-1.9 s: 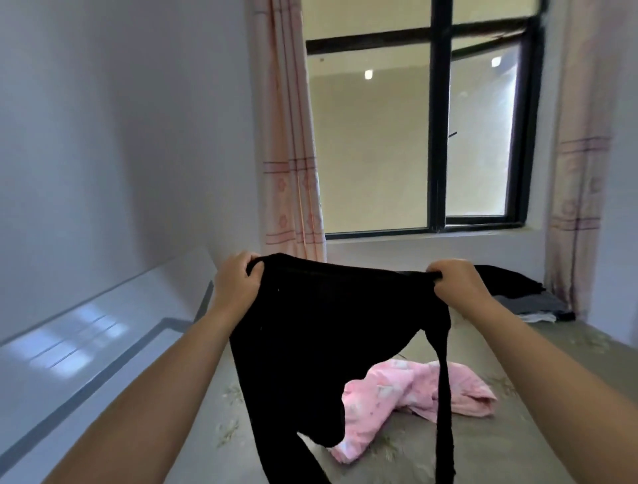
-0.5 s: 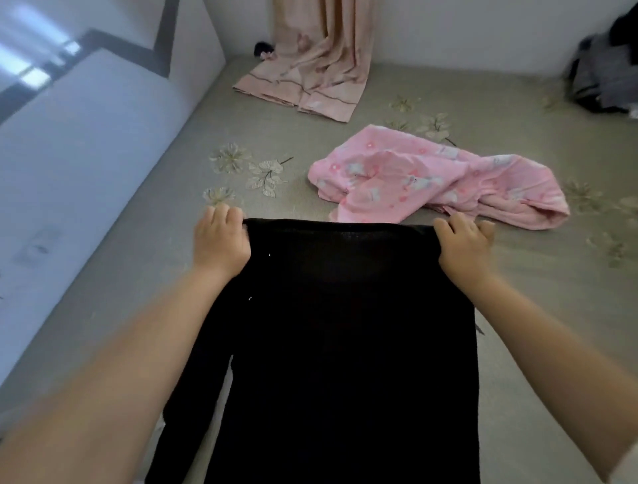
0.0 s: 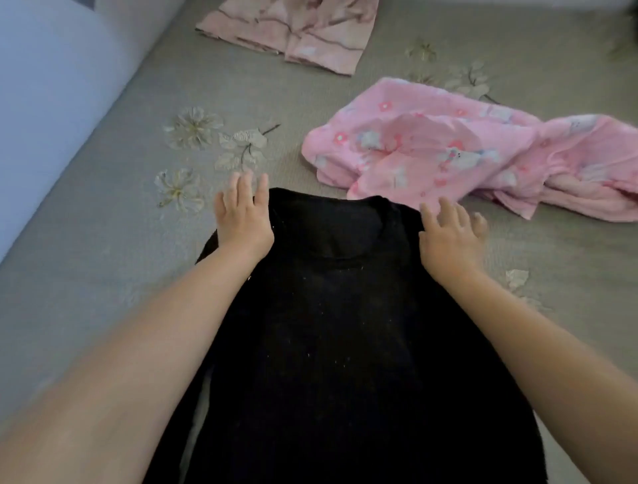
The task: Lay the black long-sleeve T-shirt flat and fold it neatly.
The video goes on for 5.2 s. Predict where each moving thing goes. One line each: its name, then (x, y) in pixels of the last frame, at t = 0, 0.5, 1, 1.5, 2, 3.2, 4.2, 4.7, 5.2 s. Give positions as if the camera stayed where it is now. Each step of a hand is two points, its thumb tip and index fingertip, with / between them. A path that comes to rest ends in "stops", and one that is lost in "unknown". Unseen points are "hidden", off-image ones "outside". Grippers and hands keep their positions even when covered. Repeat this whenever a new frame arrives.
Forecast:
black long-sleeve T-shirt: (344, 359) (348, 430) (346, 436) (350, 416) (349, 405) (355, 413) (323, 391) (349, 374) (329, 393)
left hand: (255, 214)/(257, 170) (332, 354)/(317, 316) (384, 347)/(365, 310) (383, 350)/(362, 310) (380, 348)/(362, 310) (378, 349)/(365, 309) (251, 347)/(242, 310) (140, 457)/(113, 423) outside
right hand: (425, 234)/(426, 203) (458, 399)/(467, 374) (467, 392)/(475, 399) (439, 353)/(457, 346) (501, 285)/(512, 294) (560, 347)/(551, 335) (376, 346)/(388, 308) (240, 438)/(247, 394) (237, 446)/(240, 395)

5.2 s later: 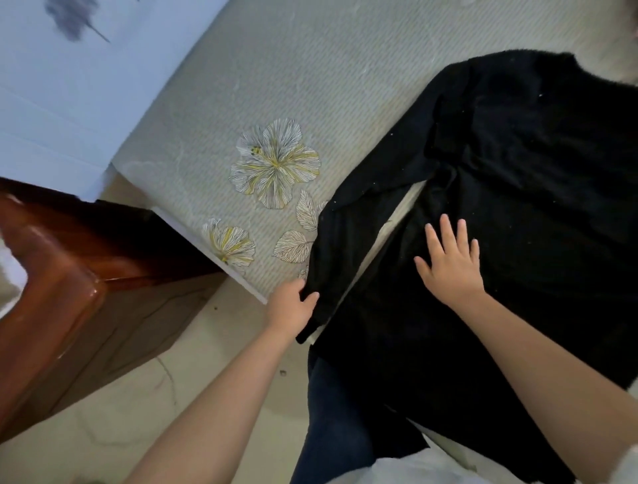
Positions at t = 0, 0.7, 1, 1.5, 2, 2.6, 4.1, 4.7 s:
black long-sleeve T-shirt: (508, 264) (512, 257) (514, 258) (563, 288) (498, 281) (516, 267) (483, 268) (490, 252)
left hand: (313, 289)/(308, 293) (269, 180)/(250, 187) (272, 148)/(266, 154) outside (499, 198)/(518, 158) (499, 150)/(486, 151) (490, 157)/(491, 116) (472, 302)/(478, 265)
right hand: (416, 257)/(430, 223) (417, 268)/(431, 239) (410, 264)/(429, 236) (620, 308)/(615, 291) outside outside outside (558, 350)/(586, 328)

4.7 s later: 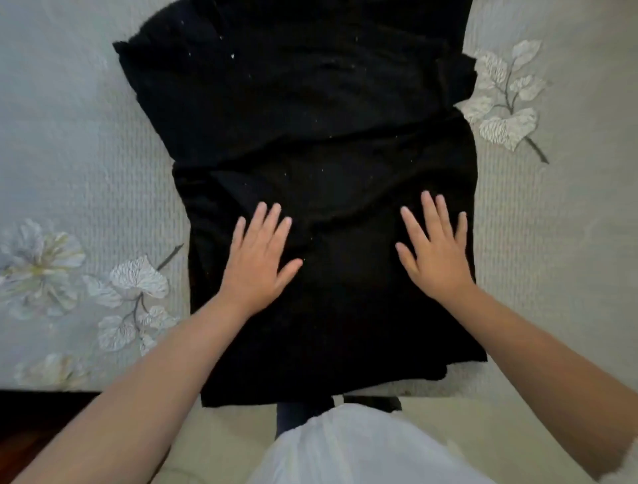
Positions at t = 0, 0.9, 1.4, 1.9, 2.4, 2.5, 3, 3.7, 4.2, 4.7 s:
black long-sleeve T-shirt: (324, 185) (324, 185) (339, 201) (335, 207) (338, 191) (335, 192) (344, 194) (345, 157) (338, 156) (332, 154)
left hand: (295, 263)/(282, 223) (258, 390)/(283, 352) (234, 432)/(247, 390) (170, 426)/(171, 374) (139, 135)/(128, 63) (141, 101)/(133, 33) (169, 42)/outside (175, 220)/(184, 225) (159, 213)/(159, 224) (313, 166)/(318, 134)
right hand: (400, 244)/(409, 209) (449, 398)/(460, 364) (499, 433)/(472, 390) (559, 381)/(560, 326) (544, 121)/(541, 80) (515, 77)/(515, 20) (470, 36)/outside (357, 169)/(368, 145) (393, 174)/(397, 143) (458, 212)/(485, 206)

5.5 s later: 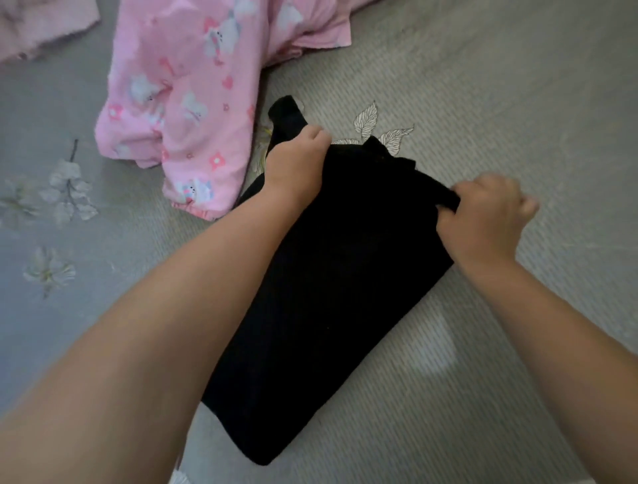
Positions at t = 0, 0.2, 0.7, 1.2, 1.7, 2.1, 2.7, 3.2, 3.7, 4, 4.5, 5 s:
black long-sleeve T-shirt: (329, 279) (293, 304) (252, 330) (249, 331) (252, 318) (336, 367) hidden hidden hidden hidden hidden hidden
left hand: (306, 155)/(316, 141) (254, 193)/(260, 172) (158, 365)/(172, 334) (209, 402)/(206, 355) (198, 371)/(211, 341) (240, 419)/(266, 382) unknown
right hand: (451, 202)/(453, 203) (396, 255)/(392, 251) (254, 471)/(239, 456) (236, 449)/(260, 397) (280, 413)/(271, 362) (410, 419)/(377, 374) unknown

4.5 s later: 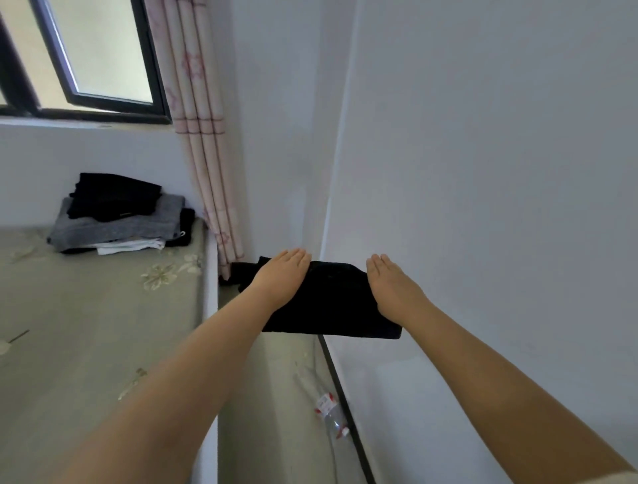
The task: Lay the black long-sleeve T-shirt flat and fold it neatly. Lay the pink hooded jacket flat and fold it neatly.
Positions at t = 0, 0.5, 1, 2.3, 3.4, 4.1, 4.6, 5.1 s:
black long-sleeve T-shirt: (329, 297) (251, 249) (171, 214) (109, 208) stops
pink hooded jacket: outside outside outside outside outside outside (31, 343) (43, 370)
left hand: (298, 267)/(311, 243) (228, 211)/(234, 191) (140, 172)/(148, 158) (61, 233)/(50, 227) outside (37, 321)/(22, 326) (72, 284)/(71, 289) outside
right hand: (382, 283)/(369, 250) (294, 212)/(279, 189) (201, 171)/(184, 155) (104, 220)/(94, 212) outside (123, 288)/(121, 295) (120, 241)/(121, 247) (57, 265)/(45, 267)

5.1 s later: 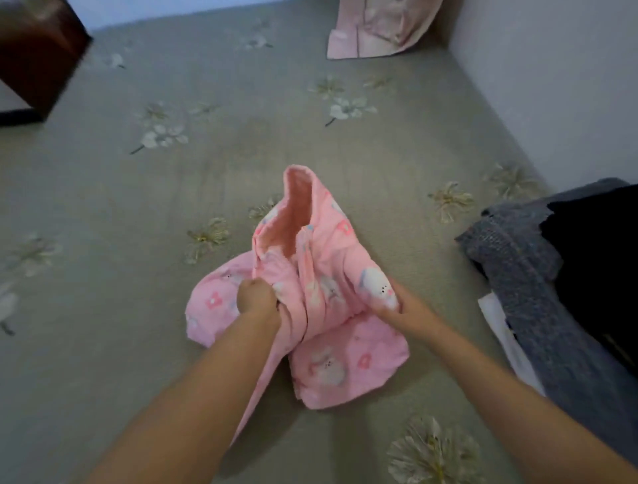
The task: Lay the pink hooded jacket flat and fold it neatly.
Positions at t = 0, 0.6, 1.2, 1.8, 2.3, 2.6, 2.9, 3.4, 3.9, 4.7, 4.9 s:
pink hooded jacket: (304, 304) (315, 305) outside outside (169, 371) (172, 368) (131, 438) (195, 377) (203, 362) (199, 379) (168, 393)
left hand: (260, 280)/(262, 278) (273, 270)/(270, 277) unknown
right hand: (371, 303)/(369, 281) (402, 237)/(406, 242) unknown

